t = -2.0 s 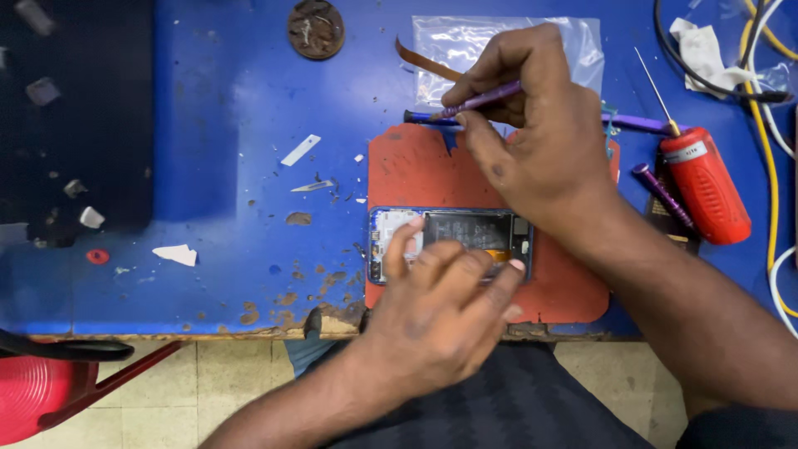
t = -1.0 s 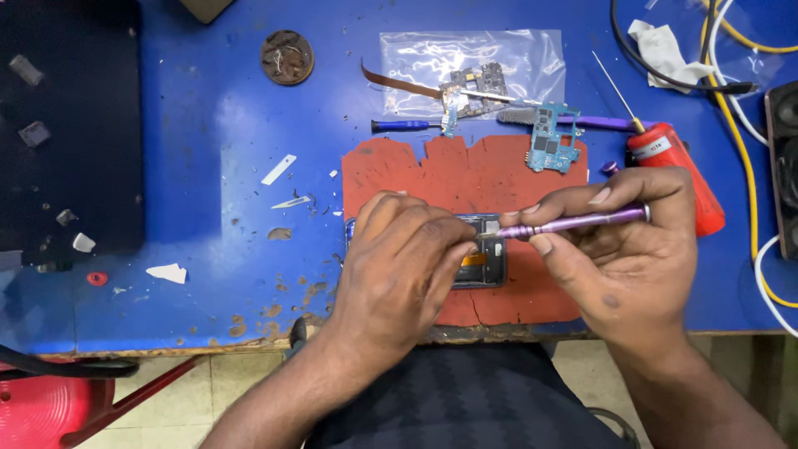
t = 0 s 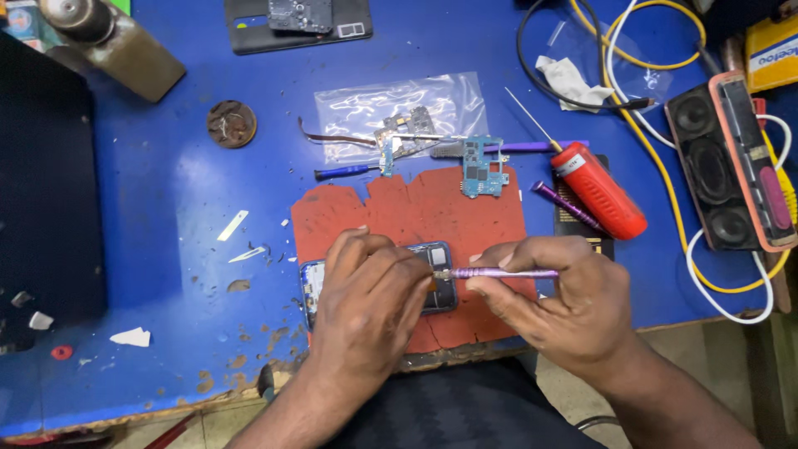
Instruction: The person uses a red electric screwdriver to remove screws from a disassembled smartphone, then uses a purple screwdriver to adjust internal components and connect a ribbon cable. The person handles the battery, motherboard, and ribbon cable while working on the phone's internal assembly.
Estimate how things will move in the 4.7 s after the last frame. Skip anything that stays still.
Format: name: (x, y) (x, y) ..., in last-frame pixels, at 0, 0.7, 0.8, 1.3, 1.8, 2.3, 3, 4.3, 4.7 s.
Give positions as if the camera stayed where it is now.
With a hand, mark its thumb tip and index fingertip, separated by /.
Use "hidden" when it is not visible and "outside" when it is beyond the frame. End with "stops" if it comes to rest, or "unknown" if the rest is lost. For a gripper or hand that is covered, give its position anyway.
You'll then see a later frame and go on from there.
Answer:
purple precision blade tool: (501, 273) (510, 268) (498, 270) (472, 271) (465, 267) (479, 262) hidden (484, 257) (614, 203)
opened smartphone: (430, 282) (375, 286) stops
small blue screwdriver: (347, 171) (347, 171) (347, 171) (347, 171) (347, 171) (349, 169) (353, 165) (267, 165) (267, 165)
left hand: (429, 281)/(428, 269) (443, 305)/(433, 253) (446, 318)/(441, 272) (446, 327)/(442, 283) (440, 325)/(440, 282) (395, 309)/(390, 279) (316, 182)/(313, 160) (227, 178)/(216, 164) (366, 327)/(354, 258)
right hand: (483, 282)/(519, 255) (495, 277)/(525, 255) (492, 286)/(504, 271) (463, 281)/(489, 258) (466, 282)/(484, 253) (467, 274)/(495, 249) (472, 291)/(476, 267) (467, 269)/(485, 232) (615, 192)/(591, 207)

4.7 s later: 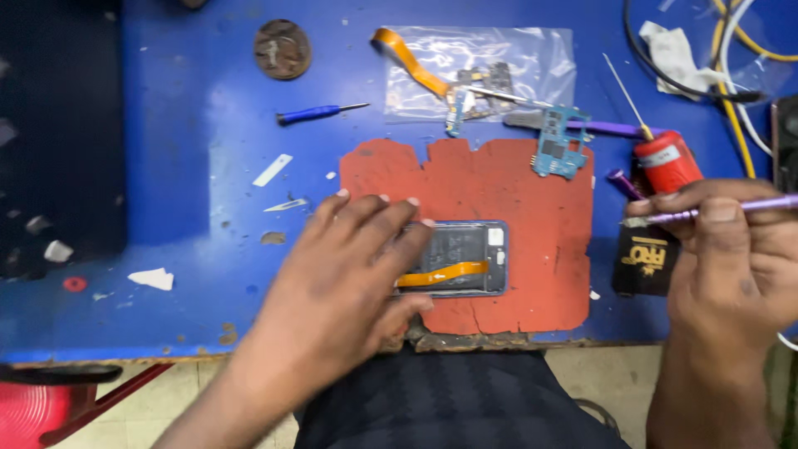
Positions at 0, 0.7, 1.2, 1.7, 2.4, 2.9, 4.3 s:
purple precision blade tool: (717, 211) (679, 79) outside (500, 84) (571, 12) (740, 42) (749, 206)
opened smartphone: (439, 258) (451, 265) (453, 264) (450, 264) (447, 263) (459, 259) (450, 255)
teal circuit board: (561, 141) (597, 113) (620, 8) (625, 21) stops
black and copper motherboard: (481, 91) (481, 91) (481, 91) (480, 94) (538, 57) (554, 64) (554, 64)
red electric screwdriver: (670, 162) (670, 162) (670, 162) (670, 162) (670, 162) (670, 162) (700, 191)
left hand: (417, 304)/(417, 229) (433, 309)/(449, 242) (437, 314)/(450, 240) (438, 315)/(449, 242) (435, 318)/(445, 243) (435, 313)/(450, 237) (587, 215)/(559, 202)
right hand: (723, 198)/(684, 211) (584, 160)/(618, 70) (599, 48)/outside (500, 116)/(480, 62) (550, 39)/(532, 29) (682, 52)/(662, 47) (671, 215)/(703, 159)

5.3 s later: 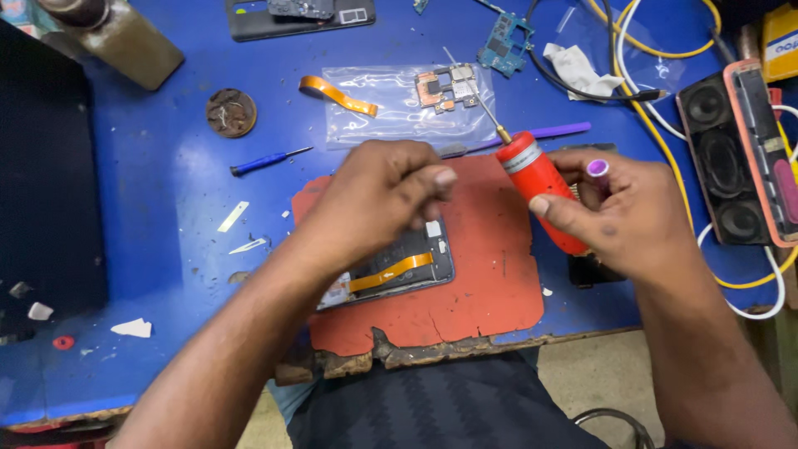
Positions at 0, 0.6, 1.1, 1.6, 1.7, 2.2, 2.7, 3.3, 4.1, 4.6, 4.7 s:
purple precision blade tool: (598, 175) (658, 175) (563, 155) (455, 139) (466, 142) (502, 185) (495, 210) (502, 264) (466, 285) (459, 278) (457, 277)
opened smartphone: (384, 268) (384, 268) (384, 268) (384, 268) (384, 268) (403, 252) (406, 250) (407, 246) (390, 238) (375, 241) (375, 241)
red electric screwdriver: (541, 187) (632, 163) (640, 166) stops
left hand: (450, 172)/(441, 196) (392, 187)/(367, 189) (340, 140)/(317, 161) (324, 165)/(333, 162) (335, 171)/(344, 161) (418, 222)/(408, 205) (418, 226)/(406, 213) (402, 281)/(414, 209) (411, 273)/(409, 207) (369, 183)/(373, 169) (369, 185)/(378, 172)
right hand: (534, 203)/(540, 160) (613, 188)/(654, 144) (543, 163)/(556, 162) (438, 150)/(469, 111) (451, 159)/(487, 112) (482, 202)/(531, 156) (472, 219)/(519, 181) (497, 270)/(521, 251) (477, 315)/(489, 291) (472, 305)/(476, 283) (465, 302)/(469, 278)

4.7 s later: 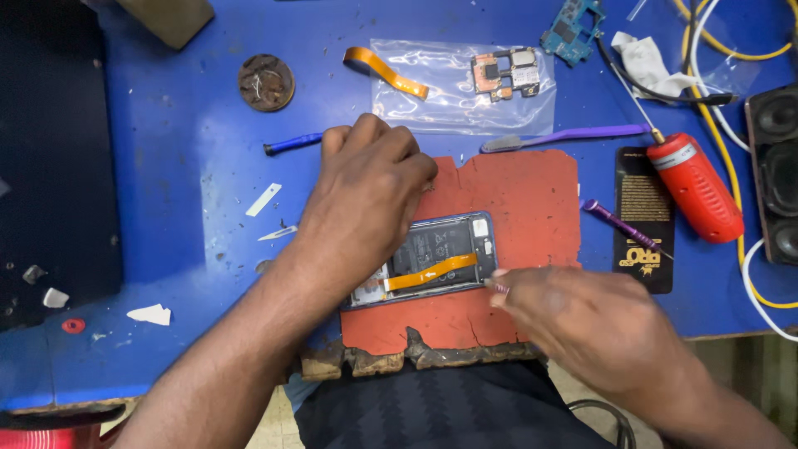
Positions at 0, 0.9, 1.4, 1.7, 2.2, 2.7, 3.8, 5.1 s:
purple precision blade tool: (500, 288) (535, 278) (585, 256) (578, 251) (566, 237) (547, 213) (510, 214) (587, 239)
left hand: (419, 186)/(429, 174) (465, 219)/(462, 210) (479, 239)/(472, 224) (482, 241)/(474, 225) (476, 237)/(471, 223) (428, 185)/(430, 156) (431, 197)/(437, 189) (479, 220)/(471, 165)
right hand: (505, 314)/(515, 291) (517, 288)/(529, 259) (550, 263)/(634, 238) (544, 262)/(602, 238) (532, 248)/(582, 215) (521, 221)/(561, 192) (489, 232)/(508, 202) (553, 245)/(635, 218)

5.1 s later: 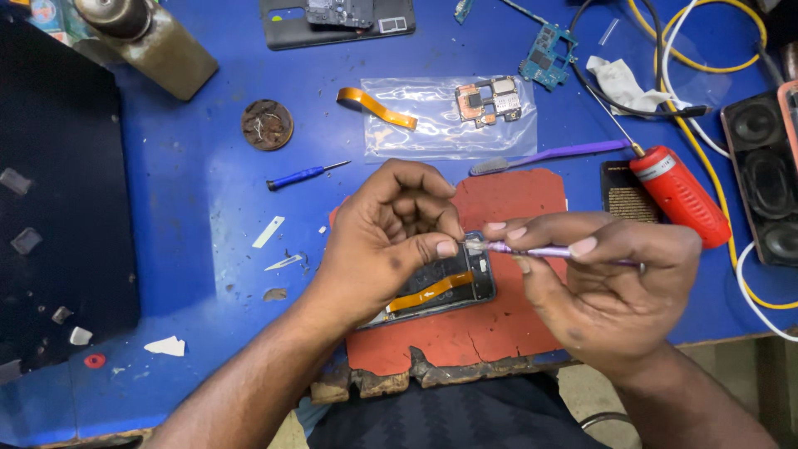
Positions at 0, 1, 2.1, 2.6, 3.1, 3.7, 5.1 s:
purple precision blade tool: (555, 253) (547, 258) (528, 255) (580, 268) (529, 312) (507, 303) hidden
opened smartphone: (424, 284) (424, 284) (424, 284) (449, 276) (449, 276) (444, 279) (444, 279)
left hand: (456, 241)/(445, 189) (453, 241)/(441, 187) (454, 243)/(449, 187) (437, 288)/(468, 200) (433, 289)/(448, 232) (430, 249)/(436, 205) (411, 211)/(424, 194)
right hand: (526, 261)/(594, 230) (512, 265)/(570, 240) (513, 268)/(562, 247) (551, 276)/(611, 249) (523, 320)/(547, 310) (516, 326)/(533, 307) (510, 325)/(501, 306)

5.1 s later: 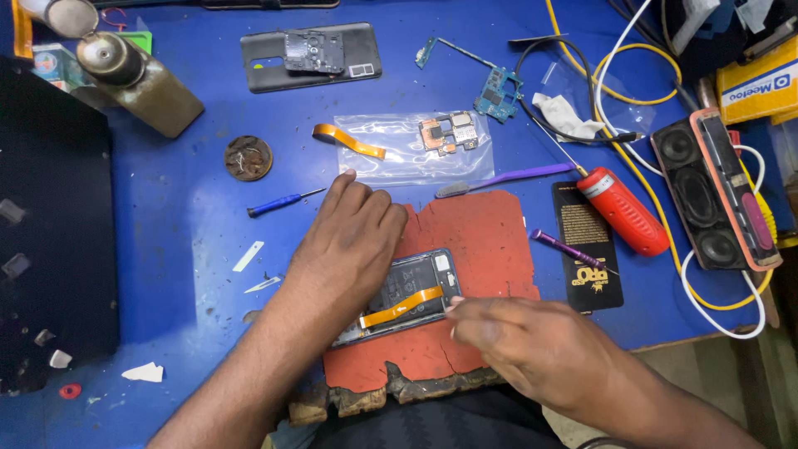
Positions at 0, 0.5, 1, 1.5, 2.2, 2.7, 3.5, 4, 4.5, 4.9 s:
purple precision blade tool: hidden hidden hidden (521, 278) (485, 280) (480, 278) (491, 255) (473, 257) (454, 255) (457, 254)
left hand: (382, 240)/(393, 223) (418, 246)/(402, 237) (401, 256)/(417, 243) (435, 277)/(428, 259) (436, 276)/(424, 265) (431, 275)/(424, 261) (408, 277)/(401, 246) (379, 256)/(396, 240) (387, 253)/(399, 238) (389, 241)/(390, 231)
right hand: (480, 342)/(470, 324) (474, 337)/(470, 319) (473, 338)/(463, 312) (490, 291)/(518, 262) (479, 290)/(516, 268) (473, 285)/(512, 269) (475, 263)/(493, 238) (465, 274)/(471, 247) (457, 275)/(449, 249) (452, 267)/(454, 246)

